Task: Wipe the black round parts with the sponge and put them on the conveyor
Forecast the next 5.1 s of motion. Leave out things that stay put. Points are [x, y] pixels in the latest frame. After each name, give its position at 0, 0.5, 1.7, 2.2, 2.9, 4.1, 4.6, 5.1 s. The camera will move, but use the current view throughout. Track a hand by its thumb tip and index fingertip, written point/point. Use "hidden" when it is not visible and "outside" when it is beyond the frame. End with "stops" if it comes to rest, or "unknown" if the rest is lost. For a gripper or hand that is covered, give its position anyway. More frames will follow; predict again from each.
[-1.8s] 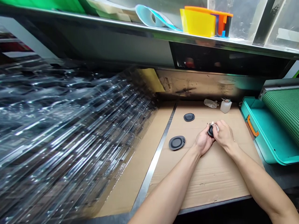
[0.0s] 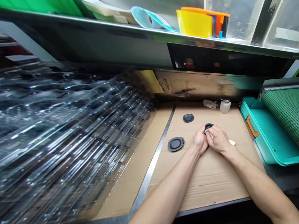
black round part: [208, 128] [209, 130] [205, 127] [211, 135] [213, 135] [214, 135] [213, 134] [210, 130]
small white cloth: [207, 131] [209, 128] [227, 124] [213, 128] [216, 129] [215, 130] [222, 130] [227, 127]
left hand: [204, 124]/[210, 122] [206, 125]/[212, 124] [199, 122]/[213, 123] [207, 121]/[216, 133] [208, 123]/[218, 136] [209, 124]/[217, 135] [208, 122]/[218, 129] [219, 135]/[212, 123]
right hand: [209, 131]/[208, 131] [213, 128]/[212, 128] [227, 123]/[226, 124] [213, 130]/[211, 128] [216, 129]/[214, 130] [215, 130]/[214, 132] [219, 127]/[218, 129] [227, 127]/[227, 128]

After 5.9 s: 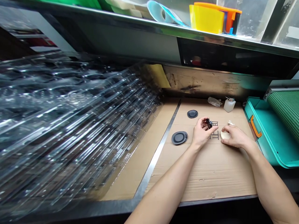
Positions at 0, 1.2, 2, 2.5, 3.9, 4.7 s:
black round part: [208, 124] [215, 129] [210, 126] [205, 124] [211, 126] [212, 127]
small white cloth: [230, 124] [222, 131] [218, 130] [229, 125] stops
left hand: [217, 127]/[209, 119] [222, 134]/[217, 117] [211, 118]/[211, 119] [203, 118]/[205, 116] [217, 131]/[210, 115] [217, 132]/[210, 116]
right hand: [223, 139]/[222, 133] [221, 130]/[218, 130] [216, 130]/[214, 127] [228, 125]/[227, 124] stops

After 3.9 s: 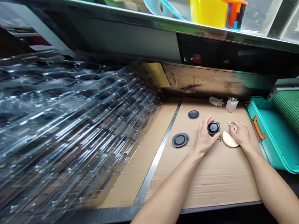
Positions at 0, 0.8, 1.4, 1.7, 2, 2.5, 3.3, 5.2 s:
black round part: [214, 128] [214, 128] [214, 129] [214, 129] [214, 129] [214, 132] [194, 113] hidden

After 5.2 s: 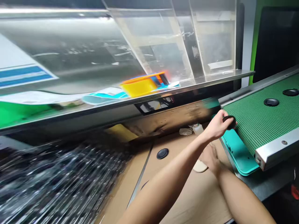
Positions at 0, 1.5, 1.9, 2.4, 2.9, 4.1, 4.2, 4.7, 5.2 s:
black round part: [229, 122] [179, 157] [181, 156] [181, 155] stops
round cream sponge: [200, 166] [181, 153] [184, 152] [184, 150] [184, 150] [185, 163] [190, 160] [183, 152] [187, 147]
left hand: [234, 118]/[226, 118] [178, 151]/[185, 147] stops
right hand: [201, 149]/[200, 145] [181, 159]/[181, 150] [183, 159]/[183, 150] [183, 159]/[183, 150] [182, 159]/[182, 150] [184, 160]/[184, 157] [186, 159]/[186, 156] [184, 153]/[186, 146] [186, 152]/[188, 145]

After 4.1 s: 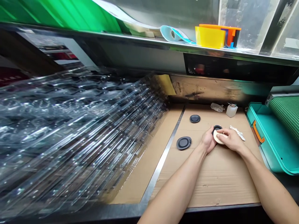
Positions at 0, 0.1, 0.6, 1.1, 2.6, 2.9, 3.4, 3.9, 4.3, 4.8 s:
black round part: [218, 129] [218, 131] [215, 131] [217, 131] [209, 127] [210, 127] [209, 127] [207, 127] [218, 128] [212, 130]
round cream sponge: [219, 137] [223, 137] [217, 127] [221, 124] [217, 141] [217, 142] [218, 142] [223, 131] [216, 131] [225, 129]
left hand: [214, 125]/[222, 127] [214, 125]/[222, 126] [213, 125]/[220, 124] [213, 125]/[221, 125] [206, 124]/[212, 121] [206, 124]/[213, 120] [205, 125]/[210, 120] [203, 125]/[207, 120] [213, 127]/[219, 124] [209, 125]/[214, 123]
right hand: [220, 135]/[218, 132] [221, 135]/[219, 132] [219, 128]/[220, 123] [220, 128]/[222, 123] [220, 136]/[219, 137] [220, 139]/[221, 142] [216, 147]/[215, 139] [219, 135]/[219, 130] [216, 136]/[214, 131] [222, 133]/[222, 129]

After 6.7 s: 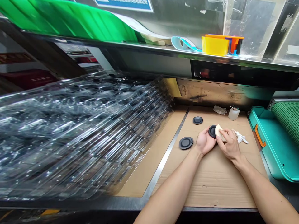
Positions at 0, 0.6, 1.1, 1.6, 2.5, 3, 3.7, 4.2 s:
round cream sponge: [219, 132] [219, 132] hidden hidden [221, 134] [223, 131] [214, 138] [222, 134]
left hand: [211, 127]/[218, 124] [215, 129]/[222, 128] [221, 132]/[208, 117] [224, 136]/[211, 116] [204, 122]/[212, 124] [210, 124]/[218, 129] [209, 126]/[216, 127] [207, 124]/[213, 127]
right hand: [220, 136]/[219, 129] [220, 136]/[219, 130] [217, 142]/[216, 139] [218, 144]/[218, 142] [219, 138]/[220, 132] [221, 135]/[221, 128] [217, 142]/[214, 137] [221, 139]/[220, 135]

